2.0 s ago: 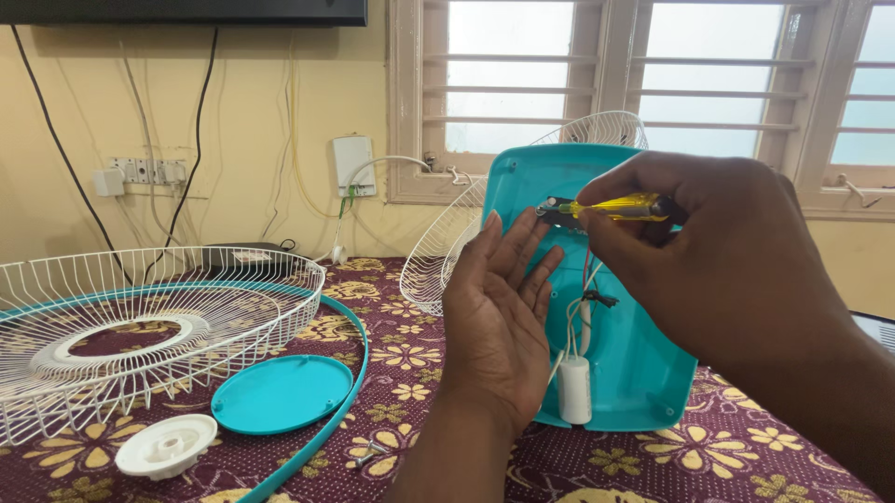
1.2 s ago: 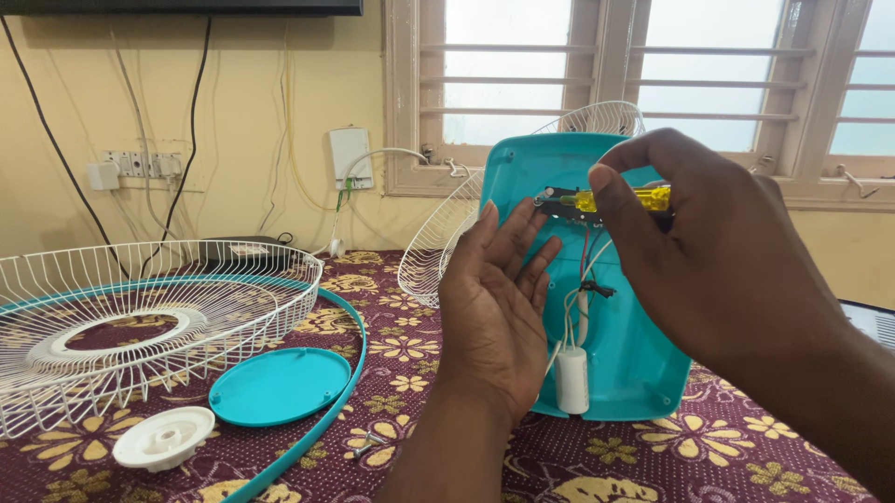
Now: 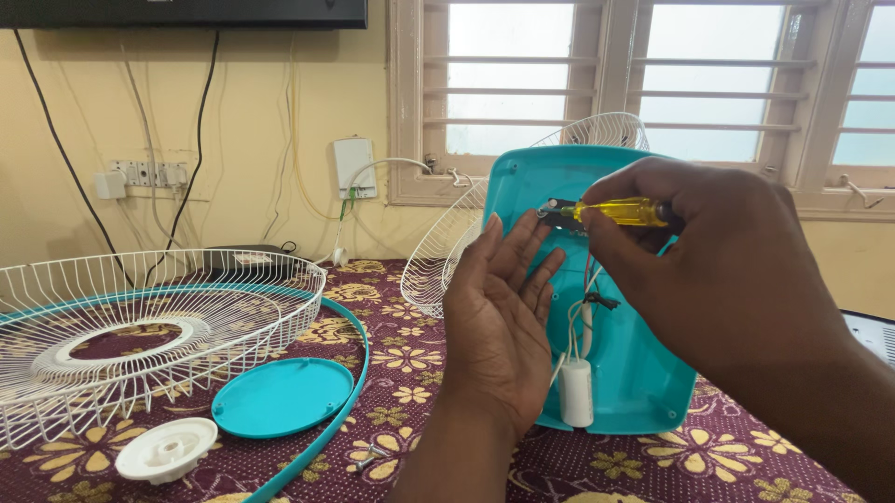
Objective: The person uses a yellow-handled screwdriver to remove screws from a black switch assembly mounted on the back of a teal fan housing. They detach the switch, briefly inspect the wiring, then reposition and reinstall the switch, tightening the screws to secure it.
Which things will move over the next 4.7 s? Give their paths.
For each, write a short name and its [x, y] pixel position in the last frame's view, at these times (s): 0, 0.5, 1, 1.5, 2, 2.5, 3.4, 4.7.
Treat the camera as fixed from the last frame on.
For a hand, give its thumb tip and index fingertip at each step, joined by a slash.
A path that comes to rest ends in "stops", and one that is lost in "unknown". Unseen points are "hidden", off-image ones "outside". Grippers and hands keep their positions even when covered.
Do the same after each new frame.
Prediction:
right hand: [595, 227]/[600, 206] [592, 229]/[594, 201] [592, 242]/[587, 210] [605, 201]/[613, 195] [597, 221]/[613, 183] [598, 233]/[600, 197] [596, 229]/[614, 202] [601, 219]/[616, 198]

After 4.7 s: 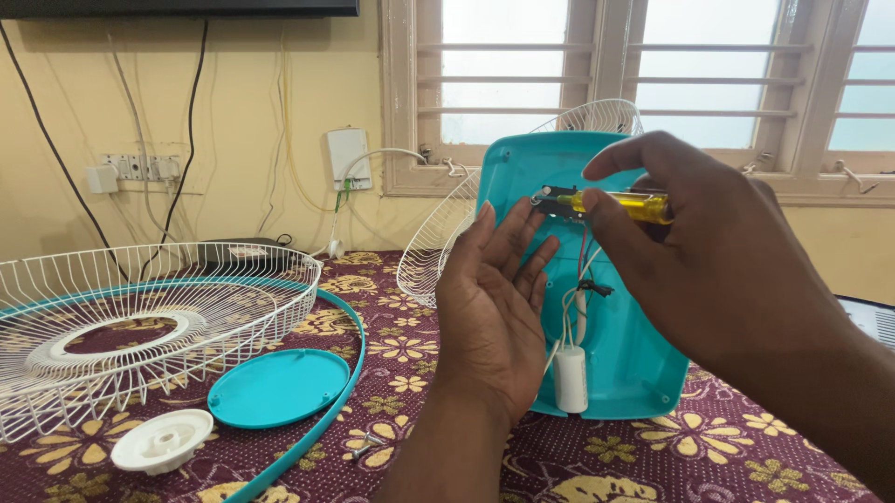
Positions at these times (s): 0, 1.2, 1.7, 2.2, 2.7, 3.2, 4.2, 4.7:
yellow-handled screwdriver: [607, 203] [600, 196] [599, 193] [590, 192] [602, 193] [592, 191] [602, 189] [604, 204]
right hand: [593, 207]/[609, 185] [591, 199]/[621, 169] [592, 219]/[595, 188] [603, 190]/[610, 181] [600, 216]/[603, 185] [603, 193]/[608, 175] [583, 201]/[597, 182] [596, 201]/[606, 195]

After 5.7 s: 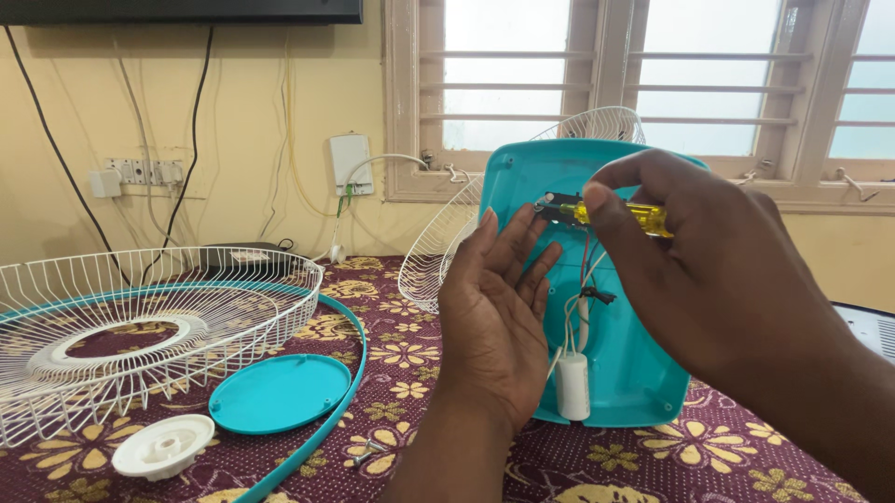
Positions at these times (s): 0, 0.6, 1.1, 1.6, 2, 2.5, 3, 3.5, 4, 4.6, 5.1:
right hand: [591, 195]/[604, 192] [591, 210]/[606, 182] [598, 233]/[612, 205] [584, 230]/[594, 200] [598, 233]/[612, 190] [599, 240]/[606, 201] [601, 194]/[610, 194] [601, 238]/[619, 206] [593, 237]/[591, 207] [592, 221]/[599, 210] [595, 239]/[598, 213]

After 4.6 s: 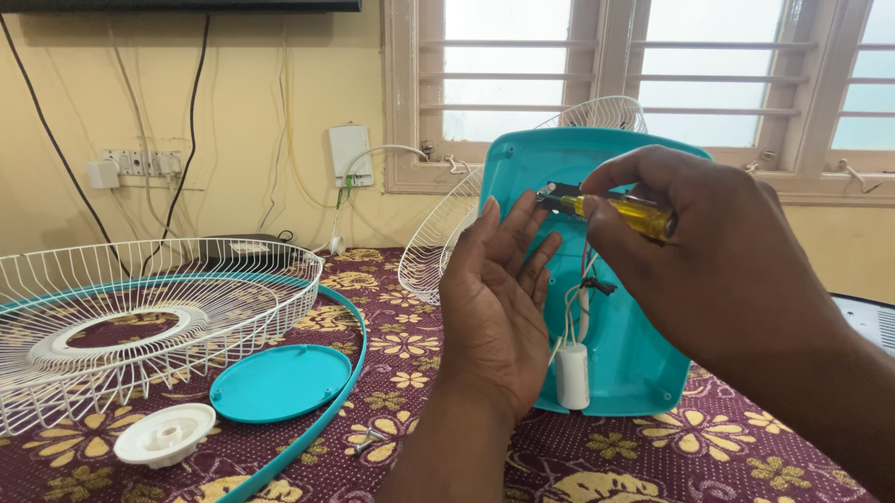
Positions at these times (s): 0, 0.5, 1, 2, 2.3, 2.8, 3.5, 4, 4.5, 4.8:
left hand: [484, 207]/[536, 199] [482, 206]/[534, 198] [484, 206]/[533, 200] [488, 206]/[529, 195] [553, 233]/[540, 190] [542, 202]/[535, 192] [541, 200]/[534, 195] stops
right hand: [594, 209]/[601, 199] [597, 228]/[599, 202] [589, 249]/[581, 212] [586, 243]/[590, 207] [590, 236]/[595, 202] [593, 236]/[602, 200] [605, 193]/[605, 190] [599, 214]/[608, 191] [585, 232]/[578, 200] [603, 194]/[596, 185]

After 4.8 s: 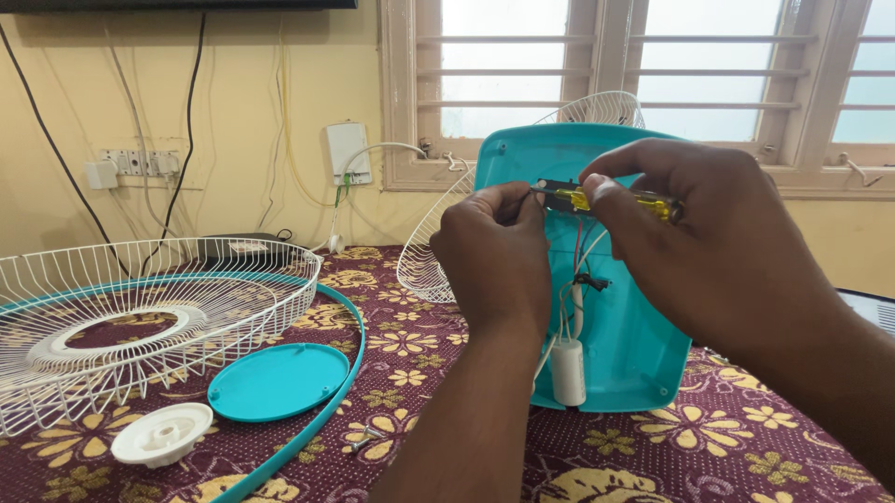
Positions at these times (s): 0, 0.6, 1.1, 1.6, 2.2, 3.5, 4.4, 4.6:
yellow-handled screwdriver: [598, 201] [607, 185] [606, 183] [603, 192] [610, 185] [597, 183] [599, 191] [614, 176]
right hand: [599, 189]/[592, 180] [594, 203]/[606, 180] [594, 206]/[601, 174] [590, 214]/[583, 193] [593, 183]/[605, 157] [578, 205]/[581, 162] [583, 214]/[580, 183] [600, 191]/[607, 170]

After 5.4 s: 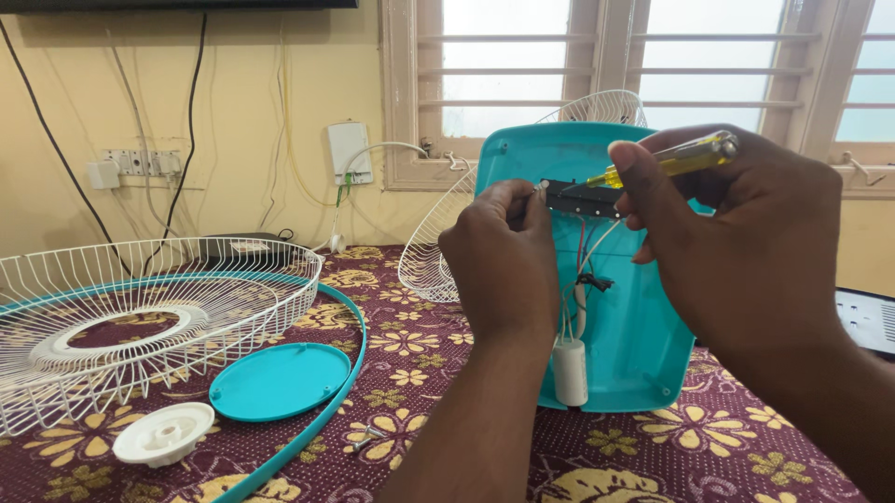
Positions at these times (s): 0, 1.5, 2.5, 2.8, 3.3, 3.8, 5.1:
yellow-handled screwdriver: [645, 168] [640, 175] [642, 179] [668, 200] [659, 217] [657, 223] [686, 195]
left hand: [537, 191]/[531, 189] [536, 193]/[529, 196] [536, 197]/[530, 202] [537, 200]/[531, 205] [534, 205]/[528, 208] [529, 209]/[523, 208] [535, 211]/[530, 217]
right hand: [623, 158]/[632, 162] [609, 175]/[619, 177] [639, 153]/[640, 169] [693, 126]/[660, 190] [680, 136]/[648, 201] [679, 141]/[646, 204] [657, 159]/[633, 217]

